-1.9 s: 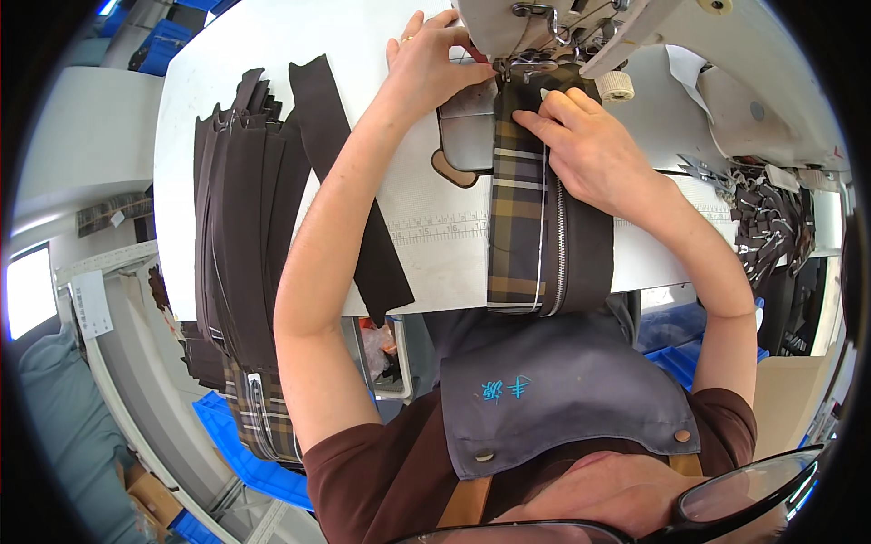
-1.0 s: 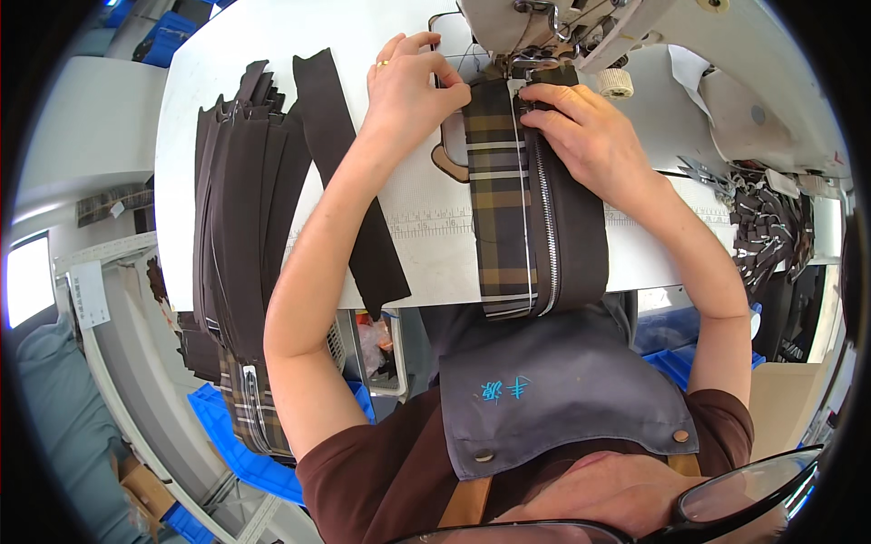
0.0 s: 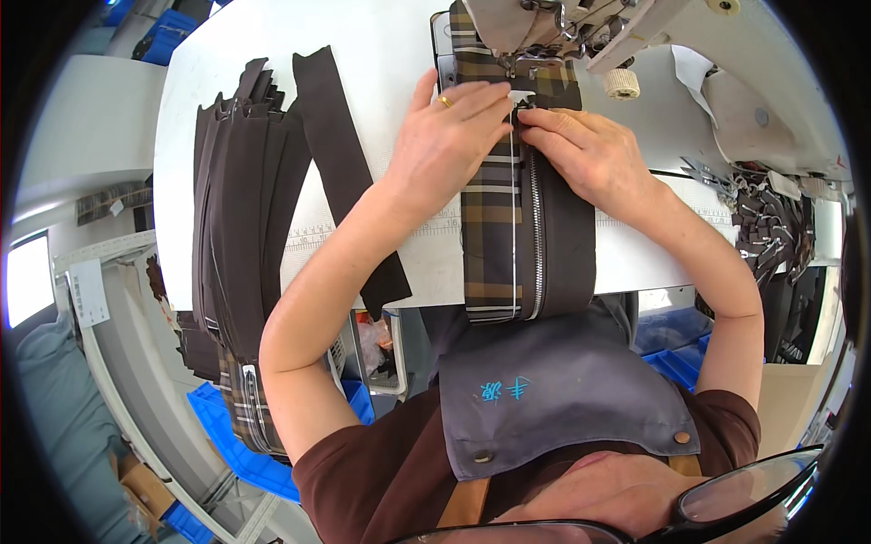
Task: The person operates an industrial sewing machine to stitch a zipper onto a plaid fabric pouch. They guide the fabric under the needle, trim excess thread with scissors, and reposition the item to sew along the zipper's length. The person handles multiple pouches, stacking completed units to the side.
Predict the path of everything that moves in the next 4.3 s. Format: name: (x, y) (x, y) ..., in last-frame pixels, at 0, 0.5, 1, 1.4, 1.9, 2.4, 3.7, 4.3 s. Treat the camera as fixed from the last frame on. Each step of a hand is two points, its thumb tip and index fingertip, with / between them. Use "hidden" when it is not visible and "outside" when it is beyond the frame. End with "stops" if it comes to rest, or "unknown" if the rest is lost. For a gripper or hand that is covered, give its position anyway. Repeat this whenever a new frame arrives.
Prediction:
left hand: (499, 125)/(505, 102) (488, 111)/(496, 82) (466, 101)/(447, 86) (446, 75)/(429, 81) (473, 95)/(474, 101) (444, 120)/(460, 91) (495, 130)/(499, 101) (506, 138)/(509, 103)
right hand: (551, 147)/(538, 131) (560, 125)/(551, 111) (557, 126)/(548, 111) (553, 124)/(545, 111) (550, 126)/(541, 109) (550, 128)/(539, 112) (550, 137)/(535, 117) (550, 136)/(540, 118)

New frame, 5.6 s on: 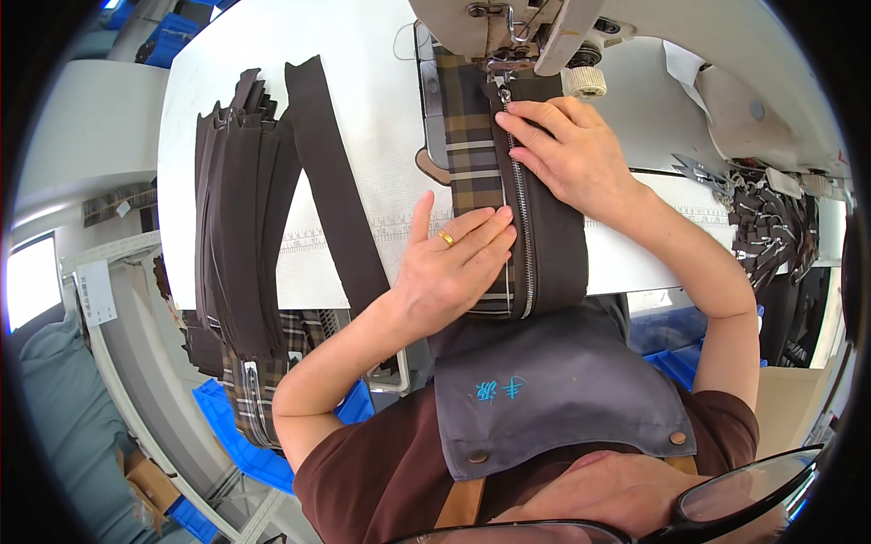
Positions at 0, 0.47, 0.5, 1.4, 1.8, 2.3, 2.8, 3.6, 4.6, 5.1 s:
dark brown fabric strip: (333, 184) (333, 184) (333, 184) (333, 184) (333, 184) (333, 184) (333, 184) (412, 266) (468, 207) (467, 204)
left hand: (495, 257)/(506, 233) (489, 249)/(505, 229) (488, 249)/(504, 229) (512, 290)/(506, 236) (525, 309)/(500, 251) (492, 156)/(497, 122) (478, 133)/(489, 115) (416, 327)/(421, 276) (461, 139)/(496, 102) (461, 134)/(489, 109)
right hand: (522, 154)/(511, 120) (590, 285)/(547, 257) (590, 283)/(546, 257) (523, 159)/(511, 123) (517, 174)/(512, 118) (516, 187)/(513, 121) (515, 186)/(514, 124) (517, 177)/(517, 123) (516, 185)/(518, 129) (516, 187)/(514, 127)

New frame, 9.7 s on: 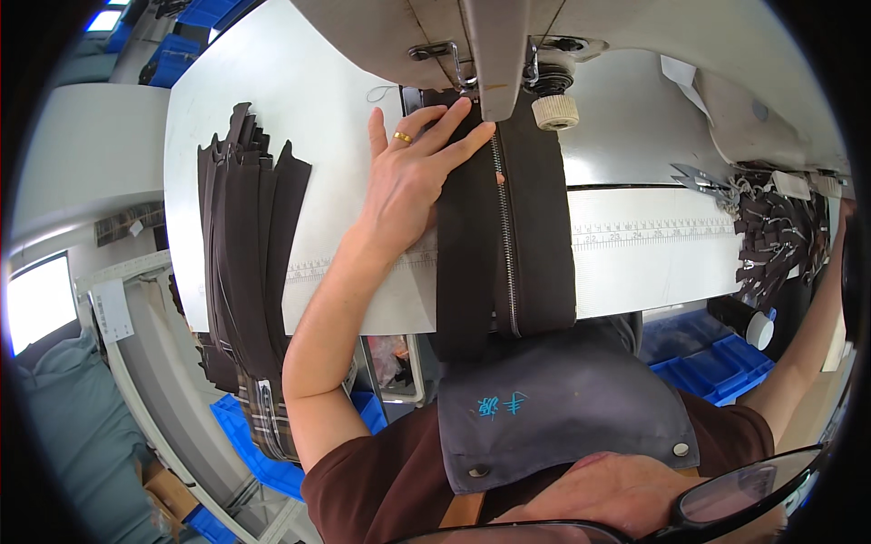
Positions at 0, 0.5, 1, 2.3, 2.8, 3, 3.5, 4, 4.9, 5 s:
left hand: (455, 173)/(488, 127) (470, 176)/(486, 127) (463, 166)/(498, 124) (445, 12)/outside (408, 196)/(451, 139) (430, 190)/(474, 133) (447, 165)/(490, 122) (445, 166)/(490, 123) (452, 162)/(485, 118) (453, 162)/(485, 119)

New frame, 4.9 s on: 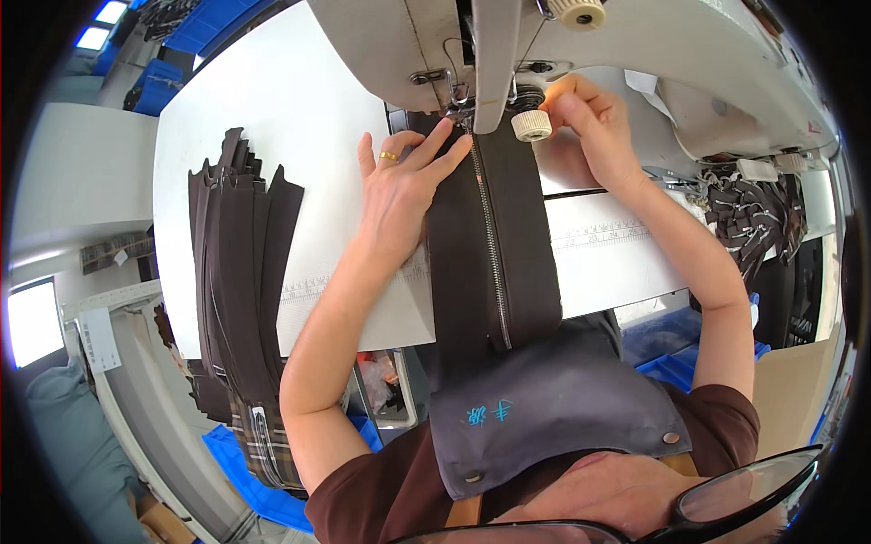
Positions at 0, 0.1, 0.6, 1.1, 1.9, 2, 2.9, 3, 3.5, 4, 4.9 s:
plaid pouch panel with zipper: (501, 220) (500, 222) (500, 219) (500, 220) (499, 224) (498, 223) (497, 217) (497, 217) (495, 216) (491, 235) (500, 242)
dark brown fabric strip: (457, 237) (457, 238) (459, 235) (460, 234) (455, 239) (454, 238) (455, 234) (454, 234) (455, 233) (425, 212) (452, 245)
left hand: (436, 182)/(465, 139) (437, 182)/(465, 140) (430, 181)/(467, 142) (432, 184)/(469, 144) (434, 181)/(460, 160) (437, 184)/(460, 159) (440, 172)/(457, 141) (438, 171)/(456, 140) (437, 170)/(456, 139) (441, 265)/(442, 250) (444, 309)/(489, 290)
right hand: (544, 87)/(542, 102) (551, 76)/(545, 88) (557, 73)/(554, 77) (534, 116)/(540, 100) (495, 179)/(484, 147) (495, 177)/(482, 143) (496, 158)/(476, 125) (504, 150)/(477, 120) (523, 144)/(474, 122) (569, 196)/(554, 172) (535, 308)/(508, 286)

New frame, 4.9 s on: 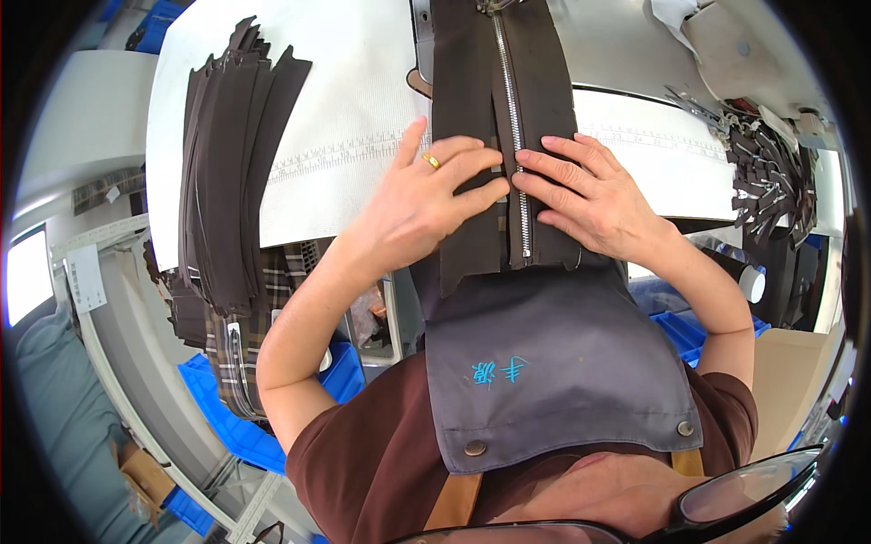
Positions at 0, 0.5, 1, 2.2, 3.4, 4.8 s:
plaid pouch panel with zipper: (520, 122) (522, 117) (518, 114) (514, 84) (504, 77) (499, 74)
dark brown fabric strip: (465, 129) (478, 122) (481, 129) (482, 114) (456, 18) (455, 12)
left hand: (449, 197)/(502, 178) (480, 198)/(505, 173) (460, 125)/(488, 98) (492, 83)/(490, 41) (482, 66)/(488, 39) (467, 36)/(474, 27)
right hand: (549, 211)/(523, 177) (544, 218)/(525, 185) (542, 226)/(518, 192) (539, 214)/(518, 174) (533, 76)/(502, 57) (498, 47)/(500, 36)

